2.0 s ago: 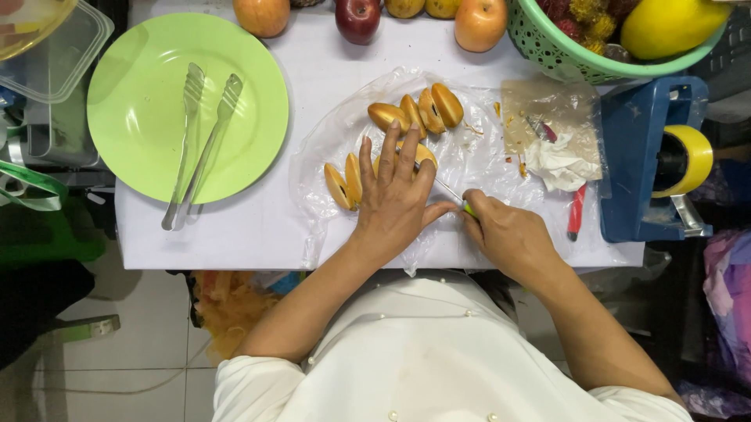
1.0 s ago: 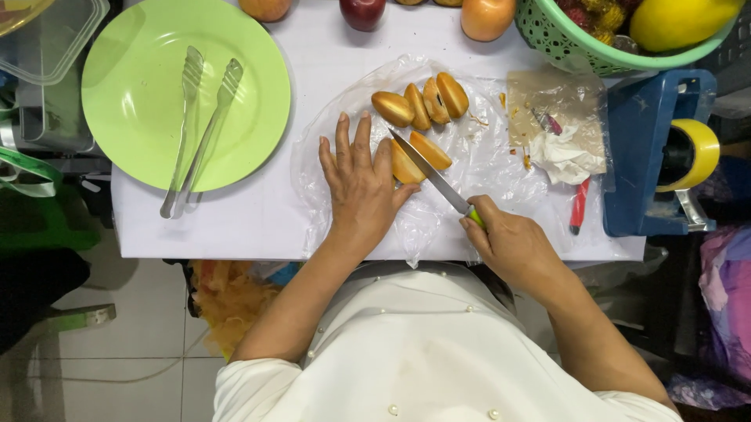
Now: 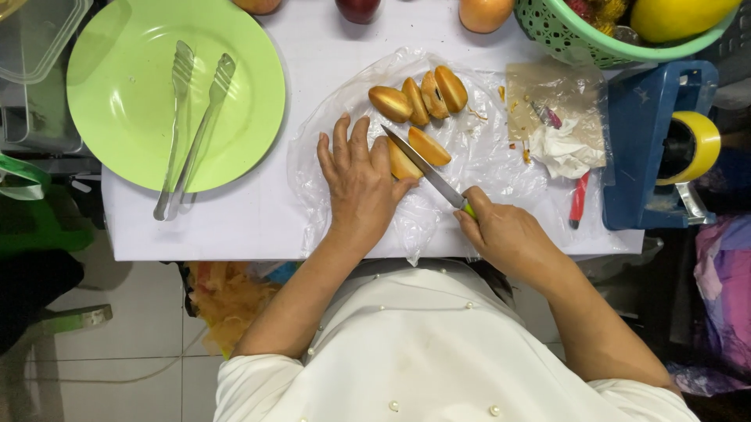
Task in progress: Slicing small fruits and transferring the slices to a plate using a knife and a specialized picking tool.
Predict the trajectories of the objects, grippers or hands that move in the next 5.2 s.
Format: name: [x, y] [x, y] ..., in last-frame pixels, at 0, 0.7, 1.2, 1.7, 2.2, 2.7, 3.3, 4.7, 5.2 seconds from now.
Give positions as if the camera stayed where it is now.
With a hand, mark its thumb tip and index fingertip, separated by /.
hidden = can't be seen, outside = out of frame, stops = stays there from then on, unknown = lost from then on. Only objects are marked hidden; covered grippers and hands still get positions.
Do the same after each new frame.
knife with green and gray handle: [447, 191] [439, 185] [434, 188] [435, 184] [520, 148] [546, 143] [541, 151] stops
metal serving tongs: [190, 130] [190, 130] [190, 130] [190, 130] [190, 130] [192, 126] [173, 105] [480, 218] [491, 203]
left hand: [412, 184]/[384, 141] [409, 186]/[382, 143] [406, 184]/[384, 142] [403, 183]/[382, 136] [410, 181]/[373, 130] [211, 150]/[154, 124] [198, 156]/[157, 130] [401, 206]/[391, 174] [325, 170]/[310, 148]
right hand: [461, 217]/[469, 214] [454, 211]/[465, 211] [445, 210]/[458, 212] [447, 208]/[457, 203] [522, 177]/[531, 163] [540, 174]/[562, 152] [517, 174]/[530, 154] [494, 200]/[475, 177] [487, 225]/[496, 187]

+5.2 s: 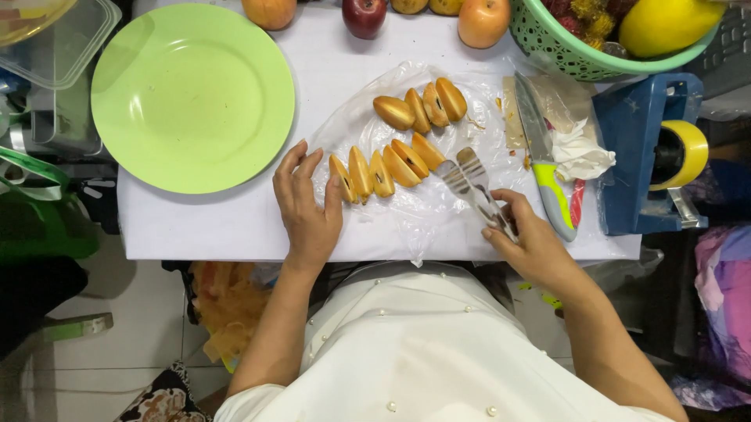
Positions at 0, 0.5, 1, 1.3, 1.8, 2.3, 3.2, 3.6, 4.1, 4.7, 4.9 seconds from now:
metal serving tongs: [492, 209] [486, 199] [485, 198] [493, 198] [492, 204] [505, 222] [486, 209] [495, 210] [506, 207] [482, 164] [415, 119]
slim orange fruit wedge: [429, 152] [429, 152] [429, 152] [430, 154] [427, 156] [427, 161] [421, 149] [427, 157] [437, 151] [395, 111] [314, 82]
left hand: [333, 175]/[319, 153] [331, 173]/[318, 151] [333, 175]/[322, 153] [334, 174]/[323, 152] [336, 173]/[325, 152] [333, 174]/[323, 151] [419, 248]/[421, 229] [423, 267]/[425, 240] [379, 231]/[372, 210] [351, 242]/[342, 221] [354, 245]/[335, 216]
right hand: [488, 230]/[496, 193] [486, 219]/[485, 183] [488, 215]/[480, 183] [494, 214]/[488, 185] [490, 220]/[485, 188] [504, 231]/[488, 211] [484, 219]/[472, 193] [495, 220]/[481, 195] [506, 212]/[493, 189] [484, 177]/[466, 147] [415, 132]/[390, 106]

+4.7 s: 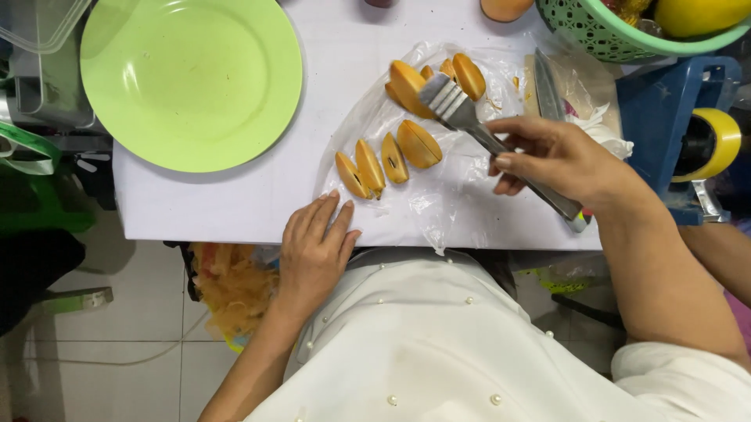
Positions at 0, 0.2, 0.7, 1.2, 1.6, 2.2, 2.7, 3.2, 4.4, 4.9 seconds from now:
metal serving tongs: [500, 149] [432, 98] [313, 69] [327, 37] [492, 80] [475, 106] [478, 99] [480, 101] [491, 137] [467, 130]
slim orange fruit wedge: [412, 89] [327, 53] [215, 47] [226, 57] stops
rounded brown-skinned fruit wedge: [407, 93] [407, 93] [407, 93] [407, 93] [407, 93] [407, 93] [405, 104] [402, 106] [400, 107] [384, 99]
left hand: [359, 227]/[349, 205] [362, 231]/[342, 200] [248, 182]/[230, 165] [240, 174]/[228, 155] [252, 179]/[227, 158] [288, 170]/[255, 145] [312, 178]/[283, 147] [312, 179]/[286, 147] [321, 181]/[296, 142] [354, 115]/[333, 72]
right hand: [501, 163]/[483, 130] [432, 113]/[405, 83] [308, 76]/[292, 65] [326, 51]/[317, 41] [498, 103]/[481, 53] [474, 126]/[464, 99] [488, 115]/[470, 90] [487, 113]/[461, 97] [483, 139]/[465, 130] [462, 137]/[448, 128]

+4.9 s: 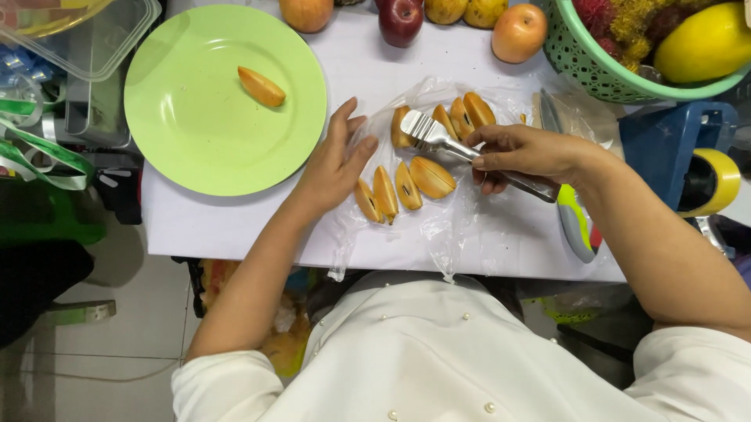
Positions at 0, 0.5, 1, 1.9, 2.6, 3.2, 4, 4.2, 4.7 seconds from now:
metal serving tongs: [478, 157] [475, 160] [455, 111] [315, 36] [525, 160] [520, 216] [477, 209] [474, 203] [464, 193]
rounded brown-skinned fruit wedge: [402, 127] [405, 129] [365, 84] [261, 60] stops
thick split orange fruit wedge: [432, 177] [432, 177] [432, 177] [432, 177] [432, 177] [432, 177] [411, 161] [408, 155] [405, 148]
left hand: [374, 139]/[355, 100] [381, 126]/[373, 96] [372, 141]/[382, 105] [372, 127]/[382, 116] [377, 127]/[385, 115] [373, 127]/[390, 126] [382, 134]/[401, 140] [380, 135]/[399, 139] [378, 132]/[398, 127]
right hand: [473, 164]/[459, 154] [476, 167]/[459, 154] [460, 120]/[431, 109] [340, 40]/[318, 28] [534, 174]/[508, 151] [527, 224]/[504, 211] [484, 221]/[465, 202] [479, 216]/[463, 194] [471, 207]/[457, 185]

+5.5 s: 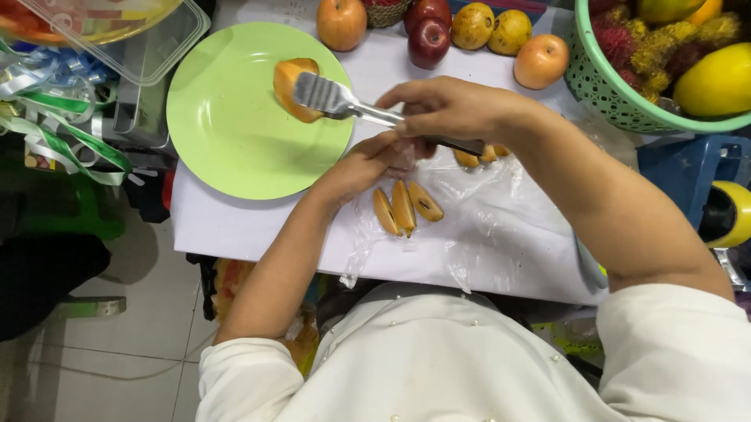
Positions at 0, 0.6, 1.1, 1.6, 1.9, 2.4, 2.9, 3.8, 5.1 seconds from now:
metal serving tongs: [387, 118] [301, 78] [425, 100] [520, 233] [513, 241] [519, 250] [510, 246] [545, 261] [514, 256]
thick split orange fruit wedge: [296, 91] [236, 66] [248, 67] stops
left hand: [408, 140]/[421, 149] [403, 139]/[416, 148] [401, 146]/[414, 150] [403, 150]/[413, 154] [402, 151]/[413, 154] [397, 145]/[413, 155] [397, 143]/[410, 161] [394, 137]/[406, 150] [399, 146]/[412, 159]
right hand: [397, 129]/[378, 114] [314, 79]/[302, 87] [444, 122]/[421, 86] [531, 247]/[507, 225] [520, 254]/[500, 231] [527, 261]/[505, 242] [516, 257]/[494, 241] [556, 275]/[528, 252] [528, 269]/[505, 250]

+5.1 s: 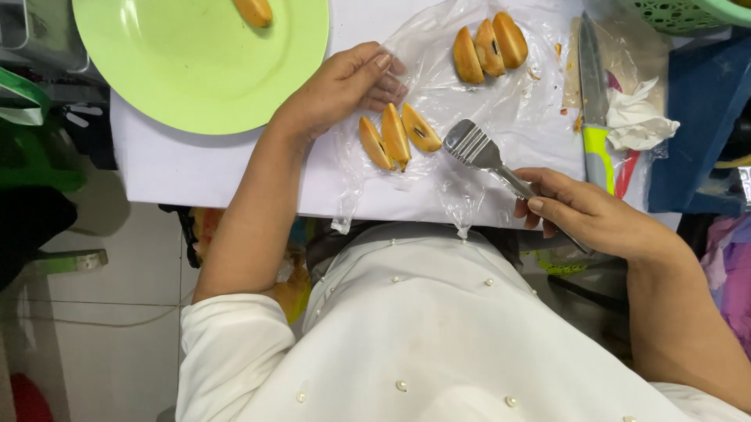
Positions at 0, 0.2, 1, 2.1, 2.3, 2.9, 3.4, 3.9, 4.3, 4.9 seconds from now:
metal serving tongs: [518, 188] [519, 188] [475, 183] [369, 43] [294, 41] outside [501, 181] [482, 187] [479, 177] [469, 173]
orange fruit wedge with black seed: [420, 128] [420, 128] [416, 126] outside [192, 48] [204, 37] stops
left hand: [386, 57]/[401, 76] [388, 64]/[403, 79] [394, 66]/[405, 94] [402, 83]/[405, 93] [389, 77]/[397, 85] [392, 65]/[393, 87] [387, 76]/[385, 93] [381, 100]/[372, 96] [366, 117]/[371, 97] [362, 125]/[365, 104]
right hand: [533, 201]/[507, 181] [533, 201]/[506, 187] [485, 196]/[464, 174] [391, 57]/[358, 43] [310, 40]/[287, 54] outside [514, 194]/[481, 174] [494, 196]/[471, 179] [495, 190]/[473, 164] [484, 185]/[463, 161]

